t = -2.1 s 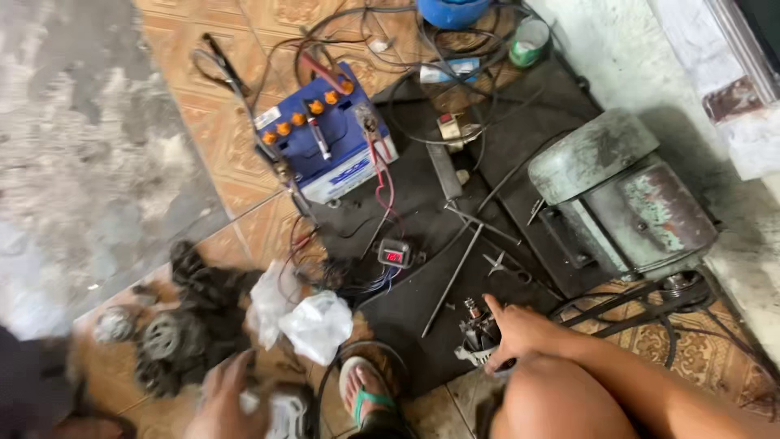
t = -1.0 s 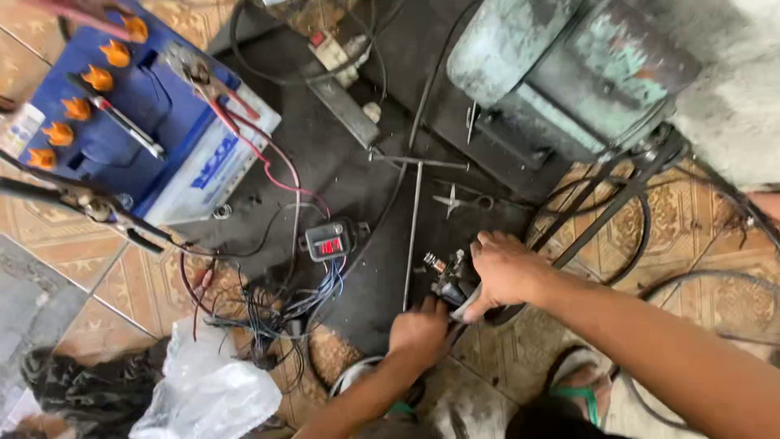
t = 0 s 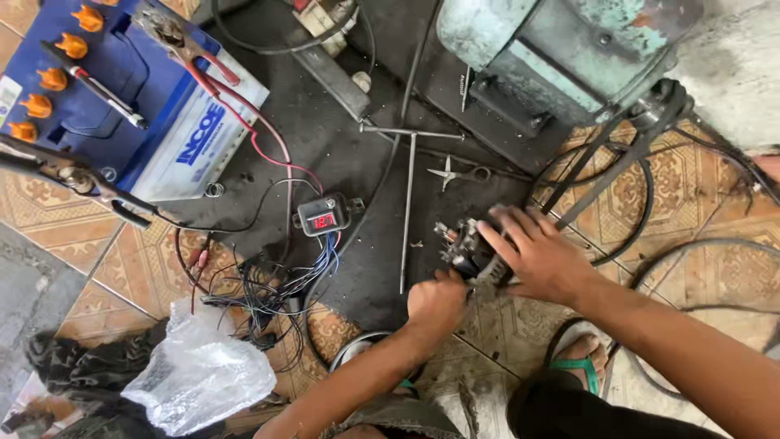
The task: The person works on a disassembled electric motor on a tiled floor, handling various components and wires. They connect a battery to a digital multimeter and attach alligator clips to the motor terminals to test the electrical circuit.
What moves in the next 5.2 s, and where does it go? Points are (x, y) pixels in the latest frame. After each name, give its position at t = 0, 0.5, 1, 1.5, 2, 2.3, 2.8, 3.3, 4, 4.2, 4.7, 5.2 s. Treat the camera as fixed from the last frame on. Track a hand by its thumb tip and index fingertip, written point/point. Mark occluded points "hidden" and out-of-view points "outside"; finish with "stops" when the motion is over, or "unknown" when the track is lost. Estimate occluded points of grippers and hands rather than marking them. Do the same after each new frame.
alternator rotor in metal housing: (478, 252) (469, 258) (464, 257) (459, 264) (461, 261) (459, 258) (457, 260) (457, 254) (463, 254) (463, 257) (468, 257) (462, 253)
large bubble wrap bag: (201, 372) (201, 372) (201, 372) (201, 372) (201, 372) (201, 372) (201, 372) (201, 372) (201, 372) (201, 372) (153, 413) outside
left hand: (452, 294)/(450, 280) (449, 295)/(444, 285) (454, 300)/(440, 287) (409, 281)/(412, 287) (348, 44)/outside (346, 65)/(297, 13) (446, 239)/(444, 222) (446, 239)/(447, 229) (404, 305)/(401, 293) (405, 338)/(407, 325) (233, 334)/(162, 329) outside
right hand: (503, 296)/(476, 234) (492, 300)/(466, 244) (470, 316)/(474, 229) (459, 313)/(466, 216) (461, 314)/(467, 220) (461, 314)/(466, 218) (458, 306)/(468, 216) (458, 310)/(469, 219) (467, 305)/(476, 215) stops

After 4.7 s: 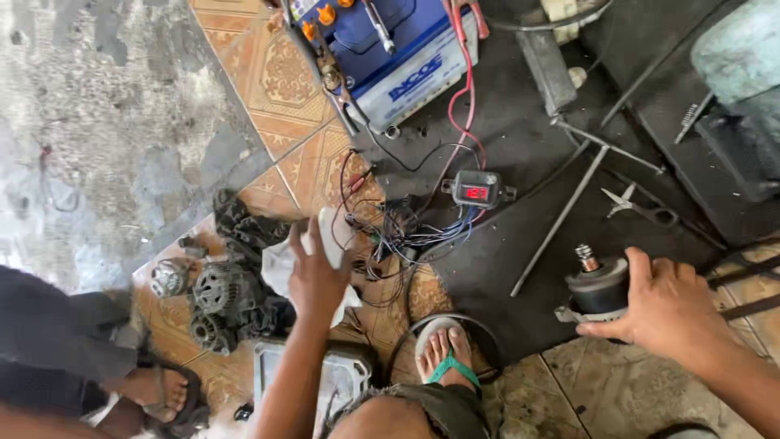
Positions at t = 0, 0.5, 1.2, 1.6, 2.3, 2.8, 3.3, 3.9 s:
alternator rotor in metal housing: (600, 290) (593, 285) (592, 284) (607, 284) (604, 283) (595, 281) (583, 284) (585, 284)
large bubble wrap bag: (305, 268) (144, 125) (567, 214) (564, 193) (496, 135) (497, 135) (519, 114) (519, 115)
left hand: (355, 251)/(310, 221) (126, 143)/(135, 130) (545, 205)/(554, 207) (521, 164)/(520, 155) (450, 121)/(449, 115) (462, 137)/(450, 131) (568, 47)/outside (549, 41)/outside
right hand: (580, 338)/(634, 257) (579, 338)/(631, 253) (564, 323)/(630, 251) (580, 331)/(631, 258) (576, 340)/(619, 256) (571, 336)/(616, 262) (563, 332)/(609, 254) (562, 331)/(608, 253)

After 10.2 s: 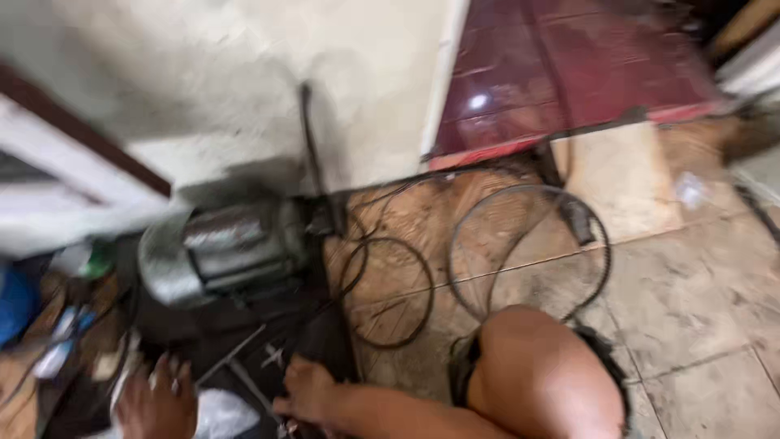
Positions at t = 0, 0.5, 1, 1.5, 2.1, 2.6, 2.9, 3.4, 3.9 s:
alternator rotor in metal housing: (305, 429) (310, 400) (304, 394) (308, 394) (314, 393) (315, 399) stops
left hand: (176, 371)/(159, 361) (192, 356)/(171, 350) (229, 418)/(221, 420) (348, 430)/(327, 422) (333, 433)/(326, 431) outside/(320, 433) outside/(319, 432) (329, 438)/(321, 431) outside/(315, 435)
right hand: (298, 417)/(285, 414) (312, 428)/(297, 382) (334, 434)/(289, 368) (333, 431)/(296, 362) (341, 436)/(308, 360) outside/(313, 364) outside/(315, 364) outside/(315, 365) outside/(322, 368)

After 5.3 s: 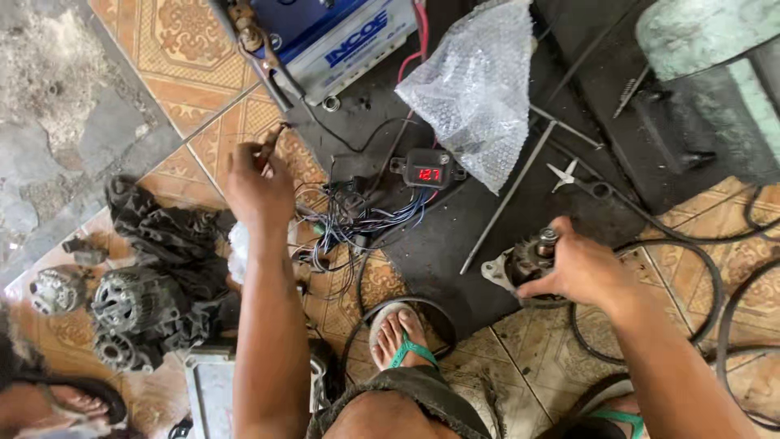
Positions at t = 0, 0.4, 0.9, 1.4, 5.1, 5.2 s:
alternator rotor in metal housing: (534, 268) (511, 276) (451, 239) (430, 254) hidden hidden
red alligator clip lead: (266, 151) (237, 176) (175, 229) (179, 353) (397, 332) (344, 336)
left hand: (277, 163)/(269, 159) (247, 175)/(236, 171) (194, 238)/(176, 219) (188, 343)/(168, 350) (416, 350)/(420, 329) (389, 364)/(401, 342)
right hand: (513, 303)/(556, 242) (508, 315)/(526, 256) (450, 278)/(454, 227) (452, 302)/(437, 245) unknown

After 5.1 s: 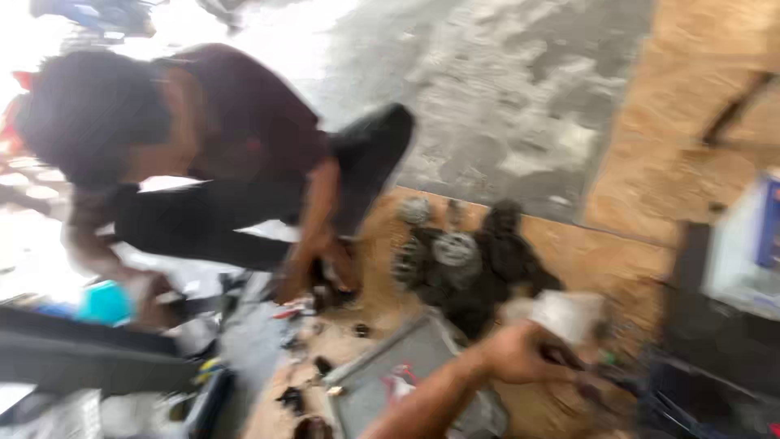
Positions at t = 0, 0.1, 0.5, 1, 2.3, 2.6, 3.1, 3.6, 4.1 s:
red alligator clip lead: (561, 357) (516, 331) (563, 341) (573, 314) (584, 314) (590, 313) (593, 312) (595, 316) (573, 317)
black wire test lead with metal tip: hidden hidden (674, 307) (641, 305) (634, 302) (631, 300) (629, 297) (630, 297) (624, 292)
left hand: (573, 383)/(576, 371) (547, 376)/(558, 370) (583, 357)/(572, 356) (583, 317)/(576, 318) (593, 326)/(579, 317) (597, 328)/(590, 317) (600, 328)/(591, 316) (602, 332)/(590, 321) (589, 327)/(583, 313)

